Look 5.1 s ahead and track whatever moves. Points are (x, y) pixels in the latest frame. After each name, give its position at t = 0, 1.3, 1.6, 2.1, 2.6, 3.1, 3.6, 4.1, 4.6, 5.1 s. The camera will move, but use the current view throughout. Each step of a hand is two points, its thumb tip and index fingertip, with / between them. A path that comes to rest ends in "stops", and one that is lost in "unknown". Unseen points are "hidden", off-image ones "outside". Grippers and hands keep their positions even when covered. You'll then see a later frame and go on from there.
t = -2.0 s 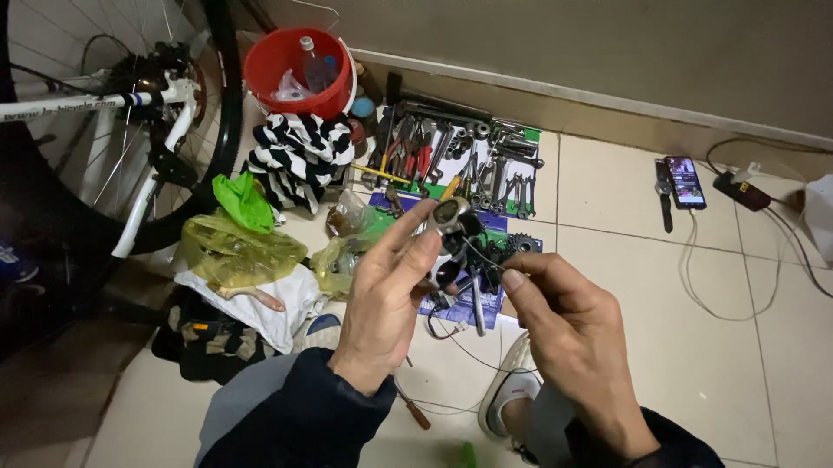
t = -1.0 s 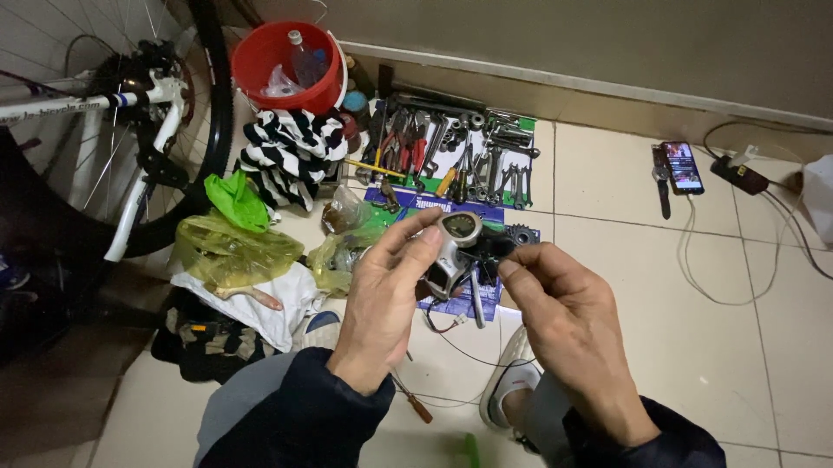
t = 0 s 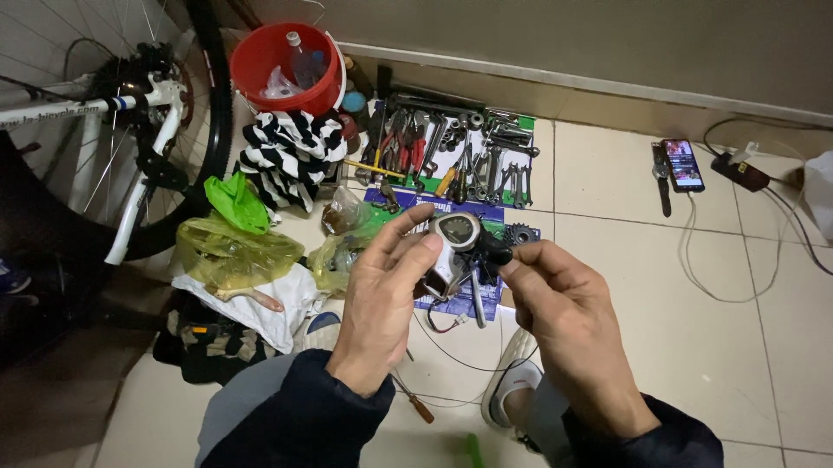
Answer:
left hand: (431, 248)/(432, 209) (420, 235)/(439, 220) (421, 239)/(440, 217) (422, 240)/(438, 217) (426, 241)/(436, 215) (425, 242)/(435, 214) (428, 244)/(435, 214) (425, 243)/(439, 218) (428, 242)/(437, 224) (423, 237)/(441, 240)

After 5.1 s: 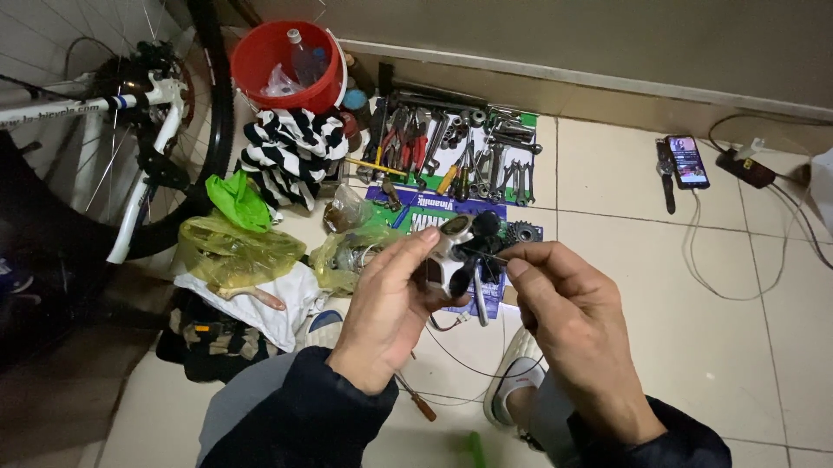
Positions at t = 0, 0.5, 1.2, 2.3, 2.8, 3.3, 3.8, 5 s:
silver and black bicycle gear shifter: (454, 254) (455, 254) (460, 259) (463, 252) (473, 244) (473, 240) (464, 233) (463, 247)
thin metal shift cable: (498, 259) (500, 261) (498, 267) (492, 276) (491, 336) hidden hidden (470, 355)
left hand: (425, 236)/(443, 239) (426, 238)/(446, 243) (427, 239)/(450, 240) (438, 249)/(452, 230) (449, 263)/(446, 213) (448, 266)/(440, 213) (439, 255)/(432, 211) (439, 251)/(442, 214)
right hand: (518, 272)/(497, 265) (521, 274)/(502, 269) (514, 280)/(494, 273) (501, 287)/(489, 277) (496, 296)/(488, 287) (495, 288)/(484, 280) (488, 289)/(478, 278) (497, 278)/(481, 275)

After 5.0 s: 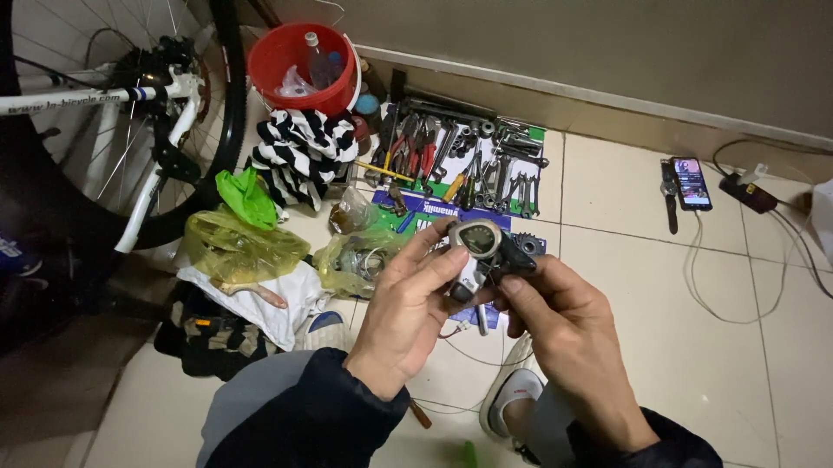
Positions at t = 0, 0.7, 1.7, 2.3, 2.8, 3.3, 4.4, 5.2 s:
thin metal shift cable: (479, 360) (479, 372) (484, 354) (491, 356) (494, 350) (498, 351) (504, 273) (497, 378)
left hand: (455, 256)/(457, 219) (456, 259)/(457, 226) (463, 263)/(461, 226) (461, 270)/(462, 214) (457, 275)/(462, 208) (451, 256)/(465, 220) (449, 250)/(464, 221) (462, 263)/(464, 220)

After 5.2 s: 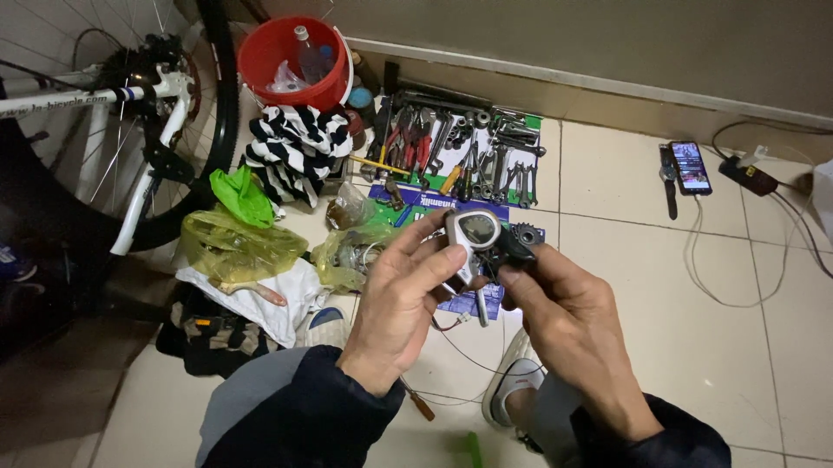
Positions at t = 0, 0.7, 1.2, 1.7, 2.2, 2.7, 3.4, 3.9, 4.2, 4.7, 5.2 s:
silver and black bicycle gear shifter: (475, 243) (482, 246) (484, 247) (488, 249) (490, 247) (489, 247) (470, 266) (441, 257) (436, 267) (427, 265) (428, 262)
thin metal shift cable: (492, 371) (486, 366) (492, 346) hidden hidden hidden hidden (478, 274) (461, 277) (452, 285) (462, 282)
left hand: (453, 256)/(455, 213) (461, 266)/(458, 219) (464, 268)/(459, 218) (468, 273)/(465, 221) (469, 274)/(467, 219) (470, 275)/(465, 220) (439, 242)/(445, 235) (408, 222)/(430, 223) (417, 225)/(443, 227) (411, 227)/(426, 224) (412, 219)/(430, 223)
right hand: (508, 279)/(492, 275) (504, 279)/(497, 264) (501, 278)/(495, 268) (505, 277)/(492, 262) (504, 270)/(506, 284) (502, 277)/(496, 276) (483, 297)/(491, 269) (489, 294)/(483, 288) (470, 297)/(465, 287) (462, 312)/(457, 290) (470, 302)/(464, 295)

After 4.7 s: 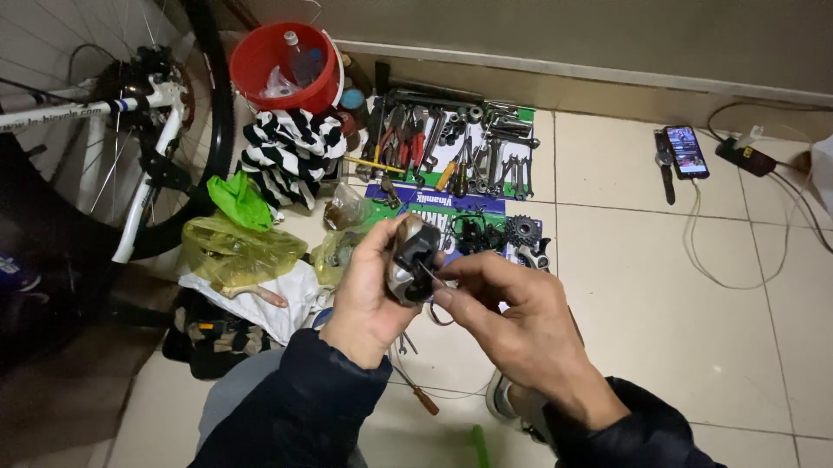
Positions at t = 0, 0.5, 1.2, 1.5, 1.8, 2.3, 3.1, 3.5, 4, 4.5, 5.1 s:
silver and black bicycle gear shifter: (414, 260) (414, 256) (435, 256) (433, 257) (438, 253) (439, 250) (441, 250) (420, 238) (391, 244) (402, 253) (409, 254)
thin metal shift cable: (433, 277) (443, 273) (445, 271) hidden hidden hidden (457, 267) (482, 274) (506, 248) (475, 262) (469, 255)
left hand: (397, 223)/(412, 220) (396, 215)/(414, 218) (407, 223)/(422, 225) (405, 226)/(416, 221) (404, 224)/(419, 217) (411, 225)/(421, 221) (413, 227)/(421, 225) (386, 216)/(396, 209) (371, 206)/(392, 204) (389, 214)/(413, 210) (404, 227)/(424, 209)
right hand: (444, 302)/(439, 281) (452, 292)/(446, 286) (459, 281)/(457, 281) (457, 287)/(451, 285) (462, 284)/(456, 280) (461, 279)/(459, 280) (472, 279)/(462, 277) (502, 287)/(490, 287) (533, 272)/(515, 252) (499, 284)/(488, 264) (498, 277)/(485, 262)

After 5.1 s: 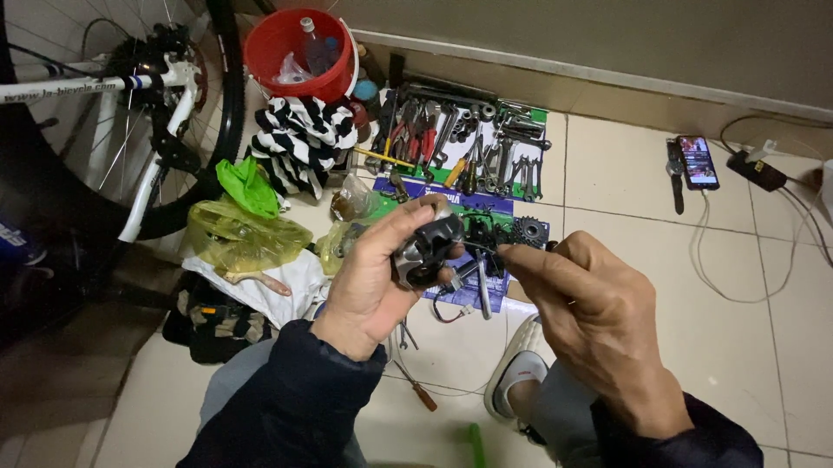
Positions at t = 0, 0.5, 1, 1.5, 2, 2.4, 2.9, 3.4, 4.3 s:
silver and black bicycle gear shifter: (426, 246) (429, 247) (431, 246) (432, 245) (434, 244) (433, 243) (439, 244) (450, 240) (470, 246)
thin metal shift cable: (488, 250) (495, 243) (493, 245) (493, 251) (495, 257) (488, 260) (500, 256) (503, 259) (510, 247)
left hand: (422, 218)/(443, 201) (427, 219)/(445, 202) (428, 217)/(444, 205) (433, 220)/(437, 201) (434, 220)/(438, 202) (435, 221)/(437, 202) (443, 229)/(447, 202) (443, 250)/(444, 188) (465, 268)/(477, 216)
right hand: (516, 273)/(504, 257) (519, 267)/(512, 249) (520, 270)/(513, 253) (522, 270)/(510, 257) (523, 272)/(511, 265) (514, 280)/(505, 269) (524, 272)/(512, 254) (530, 267)/(513, 261) (531, 258)/(518, 252)

